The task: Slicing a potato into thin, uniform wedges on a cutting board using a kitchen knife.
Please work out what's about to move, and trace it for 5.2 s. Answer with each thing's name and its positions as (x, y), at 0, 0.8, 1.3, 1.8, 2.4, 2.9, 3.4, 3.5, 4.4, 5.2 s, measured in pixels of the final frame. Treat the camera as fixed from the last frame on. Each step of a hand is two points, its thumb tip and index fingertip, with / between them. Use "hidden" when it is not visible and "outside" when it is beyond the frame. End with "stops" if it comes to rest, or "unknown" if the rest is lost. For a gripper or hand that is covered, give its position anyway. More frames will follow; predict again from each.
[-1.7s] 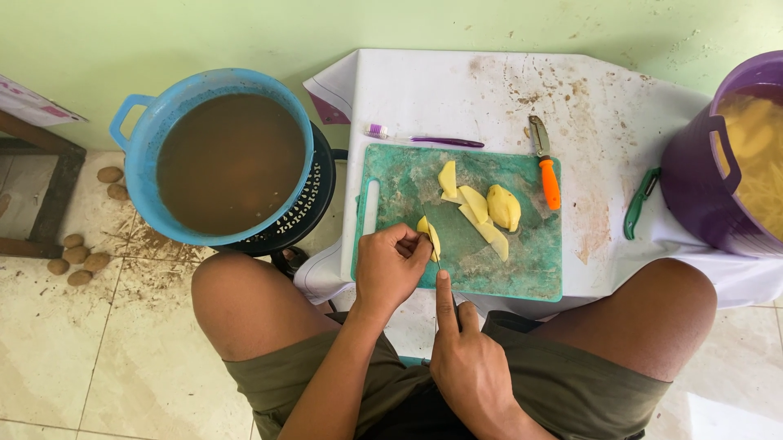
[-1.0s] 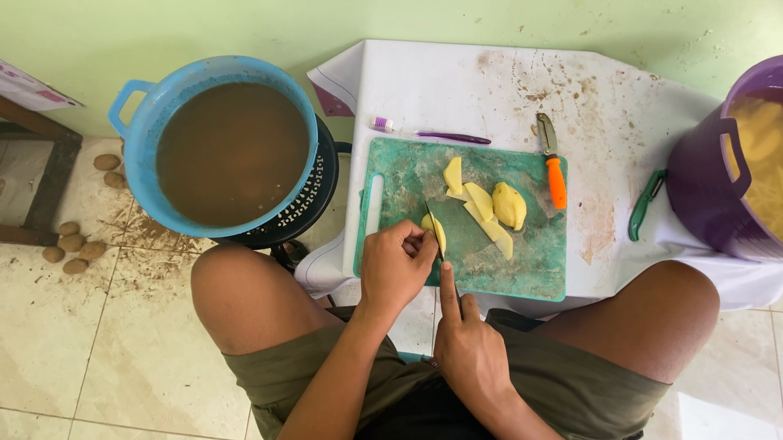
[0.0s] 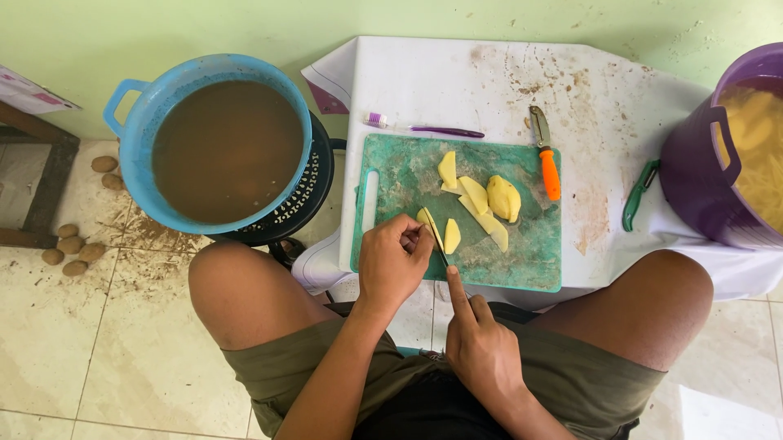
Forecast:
black-handled kitchen knife: (445, 260) (444, 257) (441, 257) (439, 253) (440, 256) (453, 265) (463, 276) (464, 271) (449, 253) (446, 254)
left hand: (427, 230)/(421, 240) (423, 230)/(419, 243) (423, 230)/(419, 242) (423, 230)/(420, 242) (425, 228)/(418, 242) (430, 228)/(424, 233) (425, 228)/(426, 215) (425, 227)/(426, 214) (424, 232)/(421, 223) (424, 232)/(421, 226)
right hand: (464, 319)/(453, 272) (461, 317)/(452, 266) (452, 315)/(447, 267) (449, 311)/(444, 263) (452, 310)/(444, 264) (474, 323)/(463, 274) (490, 333)/(478, 287) (490, 325)/(478, 280) (471, 310)/(459, 261) (472, 310)/(457, 264)

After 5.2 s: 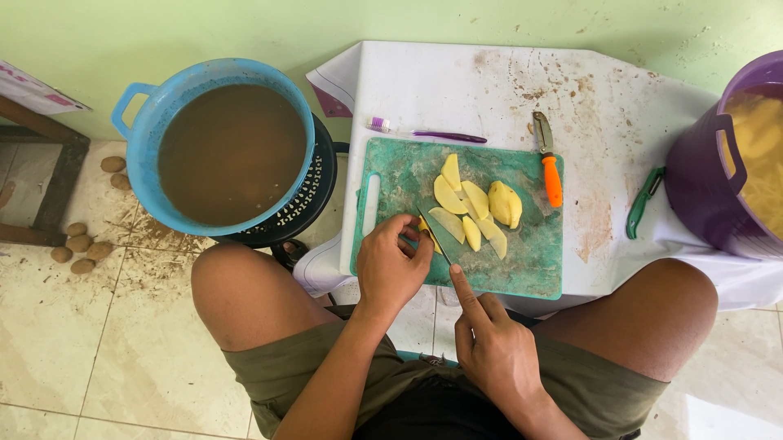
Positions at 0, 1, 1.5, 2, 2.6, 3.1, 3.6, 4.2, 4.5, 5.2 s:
black-handled kitchen knife: (447, 259) (444, 256) (441, 253) (452, 273) (504, 264) (493, 271) (499, 266) (456, 269) (451, 266) (442, 263)
left hand: (425, 237)/(423, 230) (423, 237)/(422, 234) (430, 239)/(421, 224) (425, 245)/(425, 218) (455, 252)/(460, 229) (485, 264)/(479, 233) (405, 238)/(430, 230) (431, 235)/(424, 267) (427, 237)/(432, 256) (428, 236)/(434, 243)
right hand: (472, 316)/(457, 269) (463, 316)/(452, 268) (456, 309)/(447, 262) (473, 338)/(464, 287) (532, 303)/(510, 269) (524, 308)/(498, 280) (521, 313)/(514, 283) (466, 315)/(464, 272) (459, 314)/(460, 268) (450, 320)/(449, 271)

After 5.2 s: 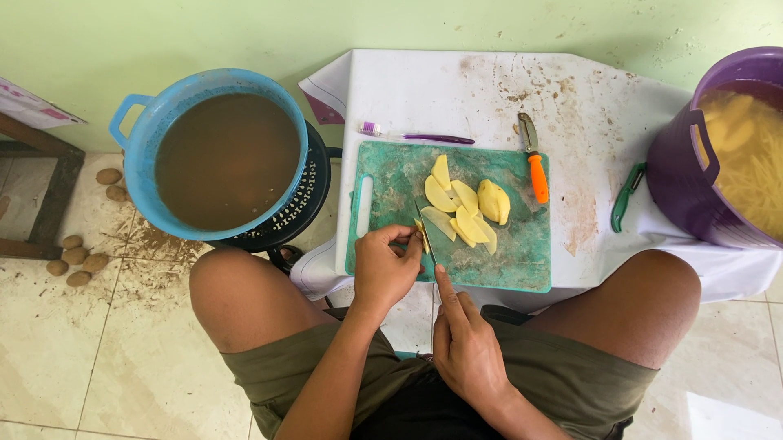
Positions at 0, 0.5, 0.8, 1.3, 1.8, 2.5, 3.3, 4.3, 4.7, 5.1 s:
black-handled kitchen knife: (434, 260) (434, 262) (433, 260) (440, 273) (477, 258) (476, 256) (528, 253) (529, 250) (477, 273) (470, 247)
peeled potato wedge: (488, 200) (488, 200) (488, 200) (488, 200) (488, 200) (488, 200) (494, 204) (492, 186) (416, 176) (399, 230)
peeled potato wedge with dark spots: (503, 204) (503, 204) (503, 204) (503, 204) (503, 204) (503, 204) (503, 204) (515, 181) (507, 180) (507, 180)
left hand: (419, 234)/(426, 241) (422, 235)/(426, 244) (421, 235)/(424, 242) (418, 238)/(424, 241) (427, 238)/(428, 232) (476, 255)/(467, 233) (492, 224)/(489, 186) (487, 192)/(493, 177) (415, 180)/(418, 169) (392, 233)/(406, 226)
right hand: (444, 315)/(441, 267) (444, 316)/(439, 270) (441, 316)/(439, 271) (455, 336)/(449, 288) (488, 299)/(489, 261) (496, 295)/(479, 266) (522, 290)/(540, 258) (522, 288)/(534, 261) (496, 298)/(497, 282) (494, 267)/(496, 253)

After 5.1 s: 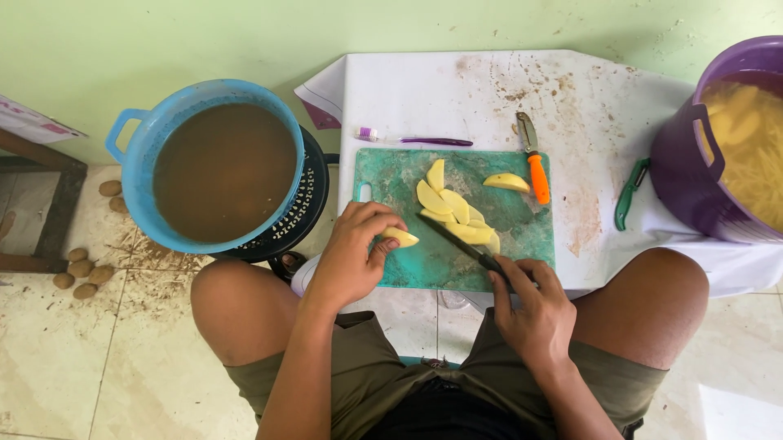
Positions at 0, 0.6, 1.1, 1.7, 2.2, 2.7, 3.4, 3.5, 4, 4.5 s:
black-handled kitchen knife: (471, 252) (459, 270) (438, 265) (431, 265) (432, 264) (429, 263) (433, 271) (436, 278) (437, 275) (436, 268)
peeled potato wedge: (399, 236) (418, 249) stops
left hand: (392, 239)/(406, 232) (405, 246)/(423, 231) (414, 242)/(416, 232) (415, 240)/(411, 254) (415, 241)/(411, 258) (415, 240)/(415, 251) (414, 239)/(415, 247) (416, 240)/(416, 247) (415, 240)/(415, 253) (413, 240)/(413, 255)
right hand: (497, 271)/(498, 257) (470, 297)/(478, 285) (449, 313)/(447, 266) (441, 328)/(436, 273) (443, 325)/(437, 271) (441, 323)/(437, 269) (447, 331)/(440, 280) (451, 337)/(444, 285) (450, 335)/(445, 284) (449, 327)/(444, 274)

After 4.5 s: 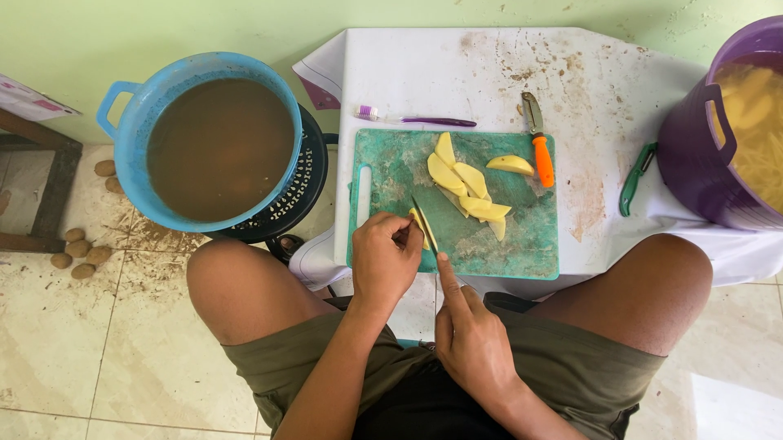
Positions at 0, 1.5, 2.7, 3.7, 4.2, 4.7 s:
black-handled kitchen knife: (436, 251) (438, 261) (432, 250) (431, 253) (444, 265) (436, 254)
right hand: (448, 310)/(444, 257) (451, 321)/(447, 269) (440, 316)/(437, 261) (440, 316)/(436, 263) (458, 330)/(454, 274) (447, 316)/(443, 261)

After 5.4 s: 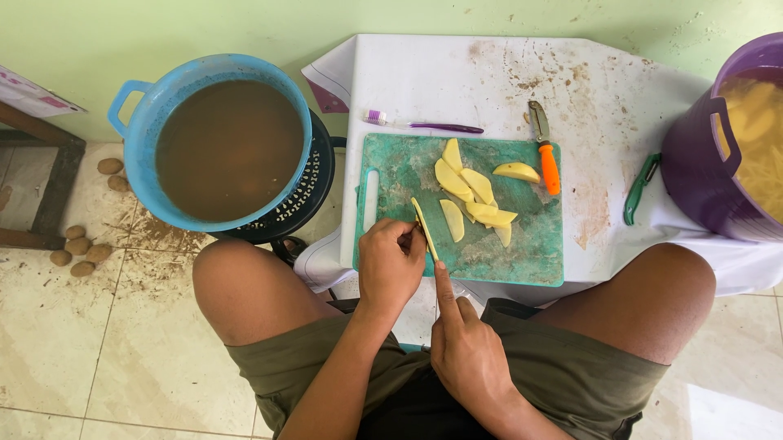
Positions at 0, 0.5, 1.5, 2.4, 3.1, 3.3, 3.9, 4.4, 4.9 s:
black-handled kitchen knife: (436, 258) (431, 253) (478, 241) (512, 250) (457, 261) (449, 261) (449, 255) (441, 252) (440, 252)
left hand: (416, 229)/(418, 244) (416, 228)/(416, 246) (422, 228)/(425, 215) (431, 224)/(457, 190) (431, 237)/(424, 260) (434, 231)/(423, 268) (427, 232)/(429, 247) stops
right hand: (442, 323)/(441, 267) (440, 313)/(437, 261) (495, 289)/(485, 247) (515, 280)/(526, 238) (466, 300)/(465, 257) (459, 304)/(458, 258) (464, 301)/(458, 256) (456, 308)/(450, 258) (452, 312)/(448, 260)

